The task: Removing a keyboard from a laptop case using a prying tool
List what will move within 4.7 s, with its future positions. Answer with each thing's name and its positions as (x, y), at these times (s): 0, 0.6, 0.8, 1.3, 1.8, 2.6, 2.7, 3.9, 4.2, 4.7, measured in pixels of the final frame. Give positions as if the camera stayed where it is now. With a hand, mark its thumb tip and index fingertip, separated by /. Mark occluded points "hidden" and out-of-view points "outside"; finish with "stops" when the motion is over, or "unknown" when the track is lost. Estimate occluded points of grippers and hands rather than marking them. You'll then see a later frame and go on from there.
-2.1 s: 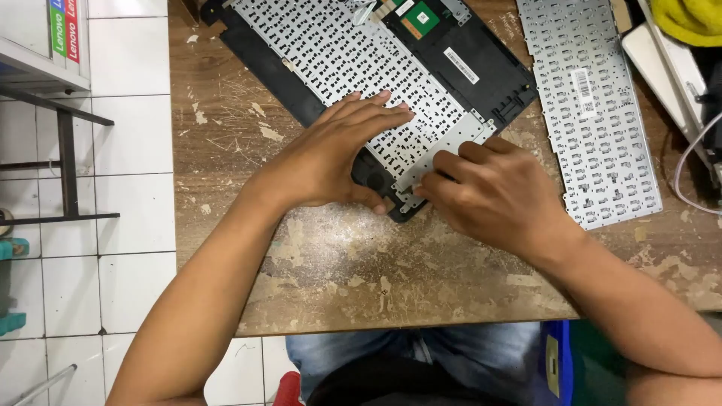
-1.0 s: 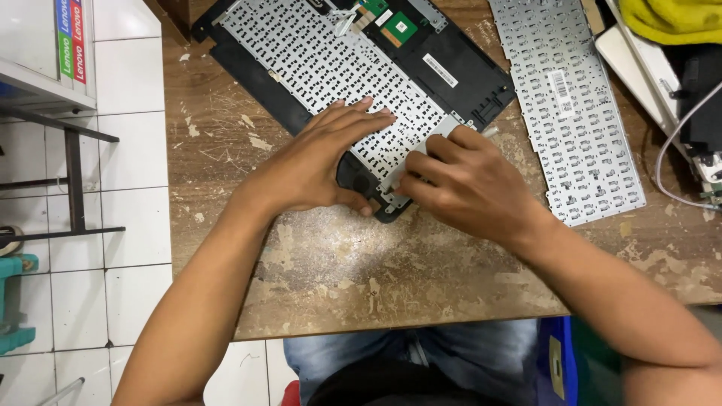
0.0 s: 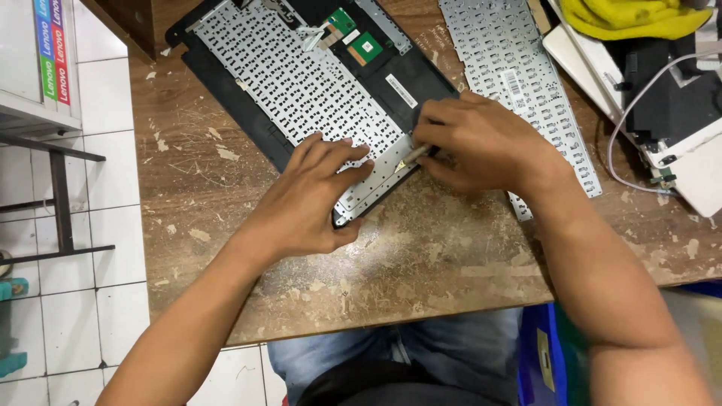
black laptop top case with silver keyboard backplate: (322, 92) (352, 105) stops
thin knife-like prying tool: (416, 155) (406, 166) (403, 165) (387, 168) (377, 172) (367, 177) (369, 178) (393, 188) (392, 186) (396, 175)
left hand: (365, 229)/(375, 173) (312, 244)/(362, 197) (305, 238)/(357, 194) (359, 228)/(347, 197) (361, 228)/(348, 205) (363, 227)/(350, 202) (362, 225)/(352, 201) (370, 218)/(377, 162) (372, 221)/(376, 163) (372, 222)/(374, 150)
right hand: (423, 161)/(418, 151) (402, 175)/(412, 164) (399, 172)/(406, 162) (392, 168)/(393, 161) (379, 172)/(382, 166) (375, 173)/(376, 169) (375, 174)/(377, 168) (399, 185)/(413, 179) (394, 183)/(412, 178) (397, 186)/(402, 168)

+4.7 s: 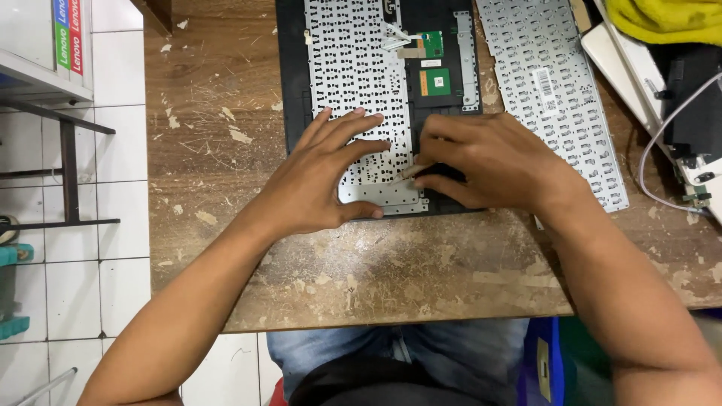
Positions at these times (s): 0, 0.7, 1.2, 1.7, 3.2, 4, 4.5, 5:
thin knife-like prying tool: (414, 171) (409, 186) (406, 196) (409, 176) (391, 193) (391, 180) stops
right hand: (414, 183)/(421, 165) (421, 186)/(427, 191) (414, 205)/(421, 211) (420, 180)/(415, 177) (396, 194)/(404, 183) (392, 179)/(398, 175) (396, 174)/(402, 168) (397, 178)/(403, 172)

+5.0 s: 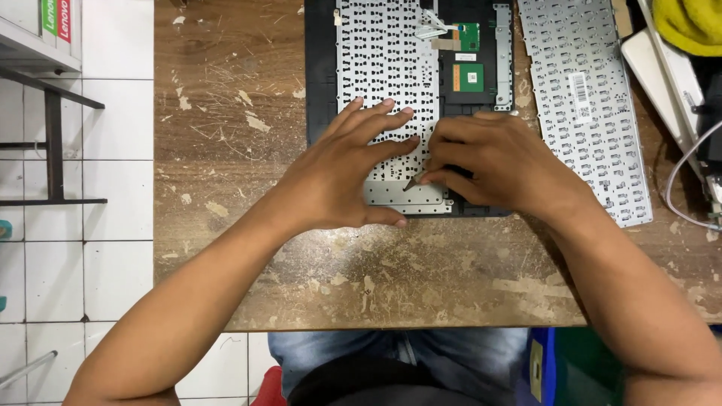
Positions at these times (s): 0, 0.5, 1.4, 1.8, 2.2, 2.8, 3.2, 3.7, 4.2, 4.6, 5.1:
thin knife-like prying tool: (415, 180) (414, 184) (415, 184) (415, 183) (402, 183) (400, 183) (396, 179) (399, 181) (397, 187) (401, 170) (390, 182)
left hand: (406, 227)/(419, 146) (406, 227)/(418, 145) (406, 228)/(419, 137) (403, 230)/(419, 135) (393, 227)/(415, 137) (393, 227)/(414, 132) (390, 224)/(410, 132) (390, 225)/(411, 131) (390, 224)/(410, 132) (388, 224)/(411, 131) (358, 220)/(399, 128)
right hand: (423, 178)/(430, 172) (421, 180)/(431, 175) (418, 179)/(432, 174) (417, 179)/(435, 172) (408, 183)/(416, 175) (401, 178)/(416, 178) (403, 176)/(403, 176) (400, 181)/(413, 172) (396, 188)/(420, 185) (398, 164)/(419, 169) (390, 187)/(405, 177)

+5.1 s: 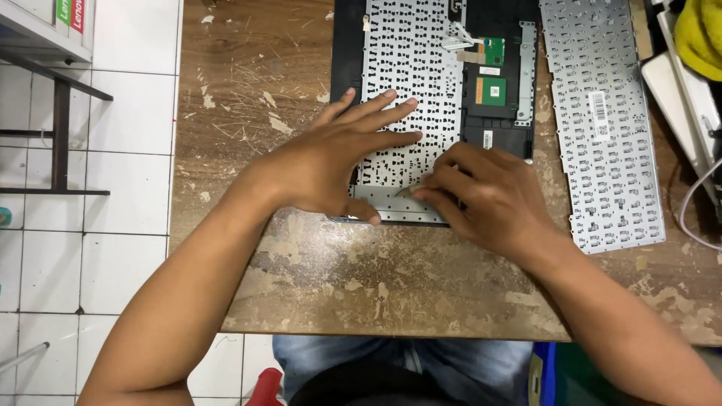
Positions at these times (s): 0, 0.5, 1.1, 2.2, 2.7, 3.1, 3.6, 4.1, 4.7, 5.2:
thin knife-like prying tool: (411, 189) (400, 186) (408, 193) (408, 196) (428, 166) (412, 192) (410, 195) (413, 196) (411, 197) (418, 195)
left hand: (376, 226)/(422, 137) (376, 225)/(423, 141) (384, 230)/(425, 141) (384, 232)/(426, 144) (384, 230)/(428, 139) (384, 228)/(425, 141) (387, 230)/(426, 141) (385, 233)/(428, 140) (379, 237)/(428, 137) (380, 242)/(430, 142)
right hand: (410, 195)/(426, 185) (404, 189)/(411, 183) (411, 194)/(423, 188) (408, 194)/(430, 193) (421, 170)/(460, 177) (432, 194)/(421, 191) (434, 194)/(421, 195) (427, 198)/(418, 194) (429, 198)/(424, 198) (436, 198)/(429, 195)

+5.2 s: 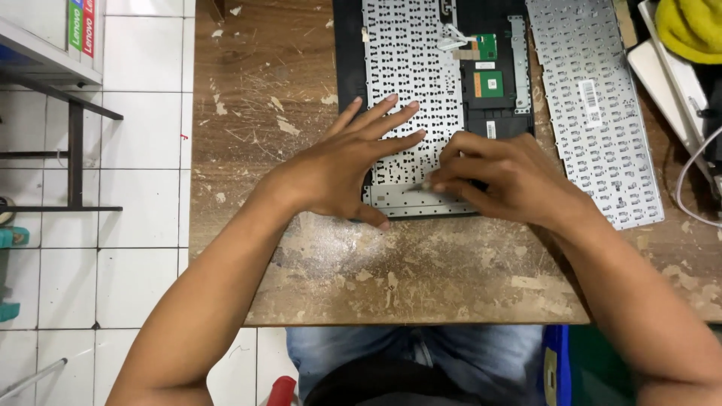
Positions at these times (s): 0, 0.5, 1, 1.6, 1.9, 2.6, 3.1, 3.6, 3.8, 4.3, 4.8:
thin knife-like prying tool: (420, 185) (414, 179) (414, 186) (416, 184) (416, 185) (401, 187) (400, 183) (400, 189) stops
right hand: (436, 186)/(430, 184) (420, 178)/(422, 179) (421, 184)/(424, 187) (420, 180)/(430, 182) (421, 181)/(430, 184) (407, 184)/(417, 186) (405, 178)/(411, 183) (401, 188)/(413, 188) (402, 187)/(417, 186) (402, 195)/(420, 197) (404, 189)/(426, 187)

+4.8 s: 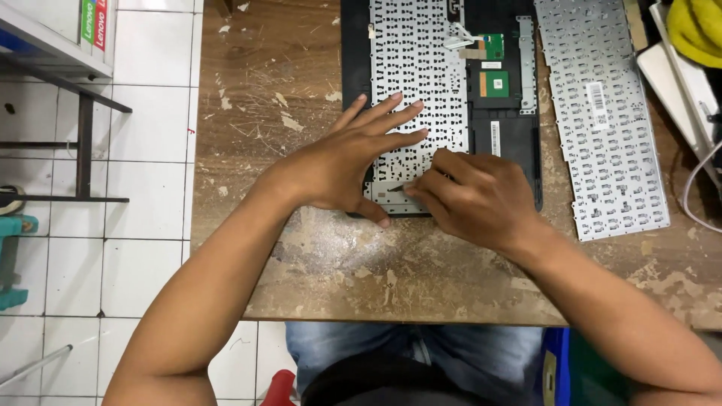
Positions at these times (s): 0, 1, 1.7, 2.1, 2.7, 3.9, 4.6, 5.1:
left hand: (388, 229)/(431, 134) (386, 230)/(428, 131) (389, 230)/(428, 133) (390, 230)/(429, 132) (392, 233)/(429, 132) (399, 203)/(431, 135) (385, 189)/(426, 145) (381, 194)/(425, 148)
right hand: (405, 187)/(427, 186) (393, 186)/(420, 177) (403, 180)/(420, 179) (402, 179)/(415, 178) (402, 177)/(416, 178) (428, 192)/(423, 197) (421, 190)/(423, 186) (417, 198)/(411, 188)

